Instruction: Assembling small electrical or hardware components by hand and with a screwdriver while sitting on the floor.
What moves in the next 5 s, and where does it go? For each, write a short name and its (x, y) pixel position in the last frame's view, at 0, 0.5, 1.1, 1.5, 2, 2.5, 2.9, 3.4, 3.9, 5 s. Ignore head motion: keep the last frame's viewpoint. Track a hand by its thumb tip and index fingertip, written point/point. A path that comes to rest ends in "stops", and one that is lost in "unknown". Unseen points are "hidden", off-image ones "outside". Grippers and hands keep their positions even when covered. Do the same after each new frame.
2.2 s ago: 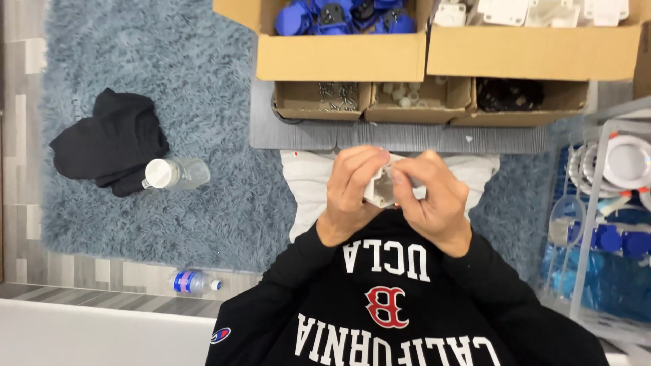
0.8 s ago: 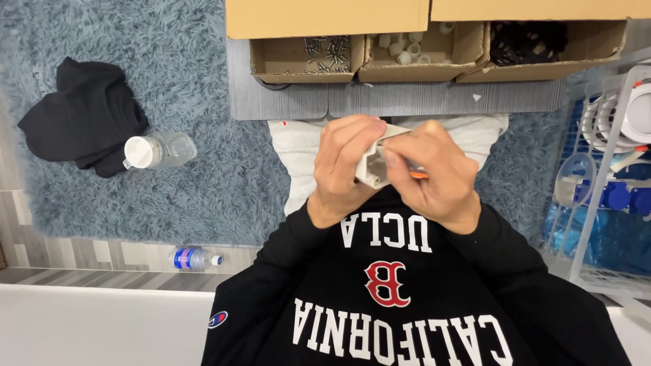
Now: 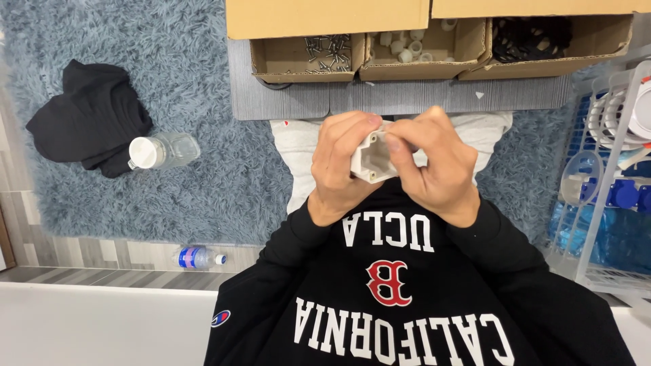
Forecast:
white plastic socket housing: (373, 158) (372, 157) (376, 156) (372, 155) (371, 152) (370, 150) (372, 144) (368, 150) (390, 158) (373, 149)
small white plastic scraper piece: hidden hidden hidden (386, 130) (384, 131) (382, 130) (407, 136) (417, 128) (423, 130) (384, 140)
left hand: (399, 137)/(376, 117) (400, 135)/(376, 116) (397, 133)/(383, 115) (397, 130)/(383, 113) (396, 133)/(377, 113) (403, 138)/(372, 112) (401, 159)/(363, 112) (394, 150)/(350, 144) (397, 175)/(389, 116) (418, 160)/(375, 108)
right hand: (389, 134)/(383, 130) (387, 132)/(383, 128) (393, 129)/(387, 127) (387, 131)/(382, 128) (388, 126)/(383, 125) (387, 127)/(381, 125) (416, 133)/(411, 127) (426, 128)/(424, 121) (432, 131)/(433, 126) (389, 132)/(395, 125)

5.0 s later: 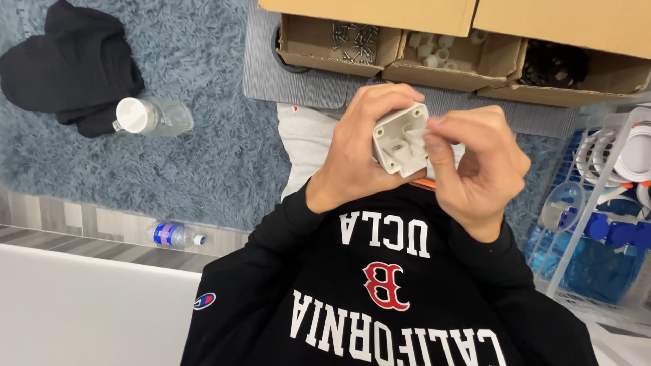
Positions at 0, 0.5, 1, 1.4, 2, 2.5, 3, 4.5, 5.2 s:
white plastic socket housing: (402, 141) (396, 148) (399, 144) (398, 141) (391, 146) (388, 145) (392, 143) (401, 145) (372, 123)
small white plastic scraper piece: (418, 133) (395, 137) (401, 164) hidden hidden hidden hidden (436, 143) (445, 107)
left hand: (445, 159)/(414, 100) (445, 152)/(417, 105) (447, 163)/(414, 108) (446, 161)/(414, 109) (433, 168)/(408, 114) (425, 161)/(407, 115) (422, 163)/(410, 115) (426, 176)/(402, 114) (375, 162)/(382, 75)
right hand: (425, 125)/(432, 119) (408, 133)/(402, 134) (415, 156)/(406, 163) (407, 159)/(401, 164) (405, 155)/(395, 155) (402, 155)/(390, 155) (399, 155)/(385, 155) (439, 136)/(436, 135) (442, 105)/(446, 92)

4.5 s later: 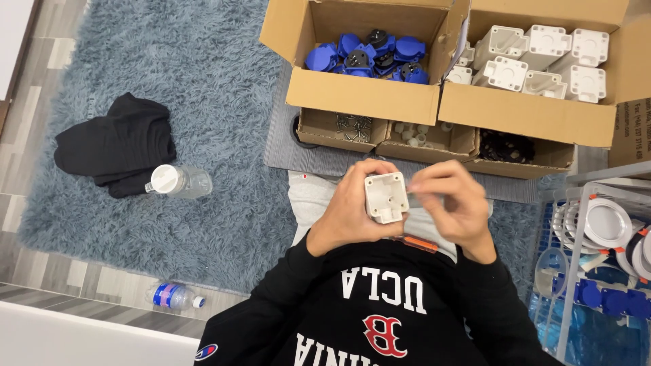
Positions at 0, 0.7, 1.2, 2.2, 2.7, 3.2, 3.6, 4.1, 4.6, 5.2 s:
white plastic socket housing: (387, 197) (364, 181) (369, 180) stops
small white plastic scraper piece: (413, 196) (420, 173) (413, 183) (398, 177) (382, 200) (385, 196) (384, 195) (388, 193) stops
left hand: (407, 222)/(385, 174) (367, 209)/(370, 149) (326, 154)/(383, 161) (338, 168)/(386, 165) (345, 182)/(382, 163) (350, 178)/(380, 162) (350, 174)/(378, 161) (356, 177)/(379, 164) stops
right hand: (415, 191)/(412, 190) (417, 171)/(420, 162) (413, 179)/(418, 170) (397, 177)/(403, 173) (379, 195)/(385, 194) (385, 191)/(384, 192) (384, 190)/(382, 192) (389, 190)/(385, 191) stops

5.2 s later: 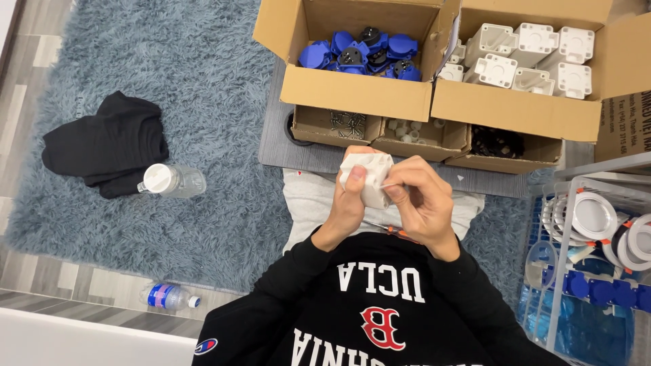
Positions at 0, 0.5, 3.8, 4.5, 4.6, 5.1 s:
white plastic socket housing: (369, 177) (369, 175) hidden hidden hidden (455, 35)
small white plastic scraper piece: (387, 187) (386, 183) (350, 164) stops
white socket with blue cover: (542, 276) (542, 276) (542, 276) (548, 288) (568, 300) (471, 205)
left hand: (357, 166)/(378, 158) (356, 163)/(377, 154) (389, 176)/(384, 159) (369, 183)/(364, 163) (370, 180)/(362, 161) (383, 192)/(384, 173)
right hand: (388, 182)/(382, 185) (386, 180)/(382, 184) outside (549, 279)/(585, 312) (577, 285)/(590, 310) (468, 232)/(477, 181)

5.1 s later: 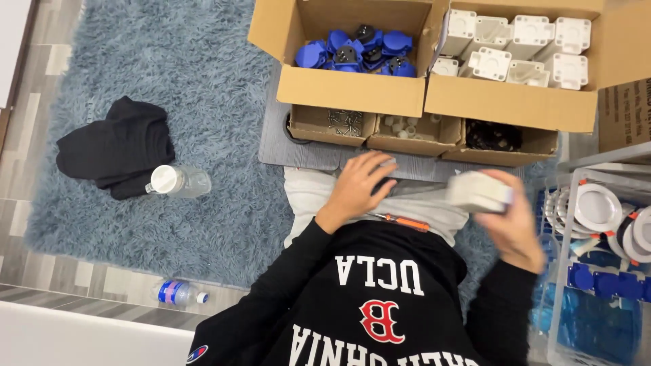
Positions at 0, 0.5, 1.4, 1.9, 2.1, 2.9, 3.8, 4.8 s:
white socket with blue cover: (480, 193) (405, 171) stops
small white threaded cap: hidden (404, 167) (394, 161) (394, 161) (396, 163) (396, 163) (377, 144) (372, 142)
left hand: (394, 182)/(395, 164) (368, 171)/(367, 156) (408, 167)/(389, 165) (401, 166)/(398, 154) (407, 172)/(406, 155) (395, 169)/(405, 156) (371, 141)/(388, 133) (373, 147)/(371, 136)
right hand: (479, 222)/(489, 172) (398, 189)/(405, 155) (393, 182)/(403, 152) stops

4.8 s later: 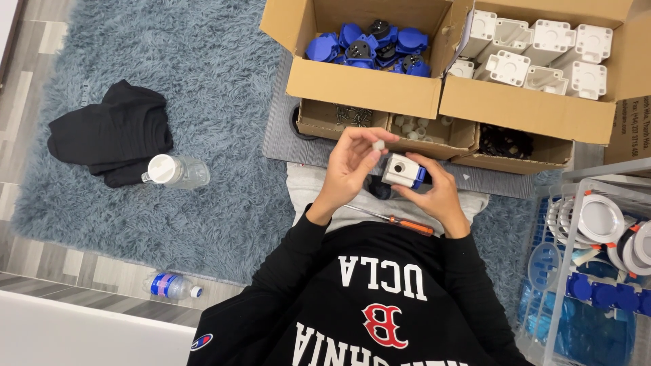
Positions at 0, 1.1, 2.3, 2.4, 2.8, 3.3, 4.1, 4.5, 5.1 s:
small white threaded cap: (378, 145) (372, 145) (390, 158) (392, 157) (376, 157) (383, 147) hidden hidden hidden
left hand: (380, 150)/(378, 139) (380, 149)/(371, 138) (390, 152)/(398, 146) (403, 166)/(392, 151) (369, 141)/(394, 153) (379, 139)/(392, 132) (424, 131)/(422, 130) (394, 230)/(392, 220) (382, 222)/(379, 219)
right hand: (395, 187)/(408, 157) (395, 188)/(409, 158) (394, 188)/(408, 158) (395, 188)/(408, 158) (395, 187)/(408, 157) (394, 188)/(408, 157) (393, 187)/(409, 158) (394, 189)/(408, 157) (403, 194)/(428, 155)

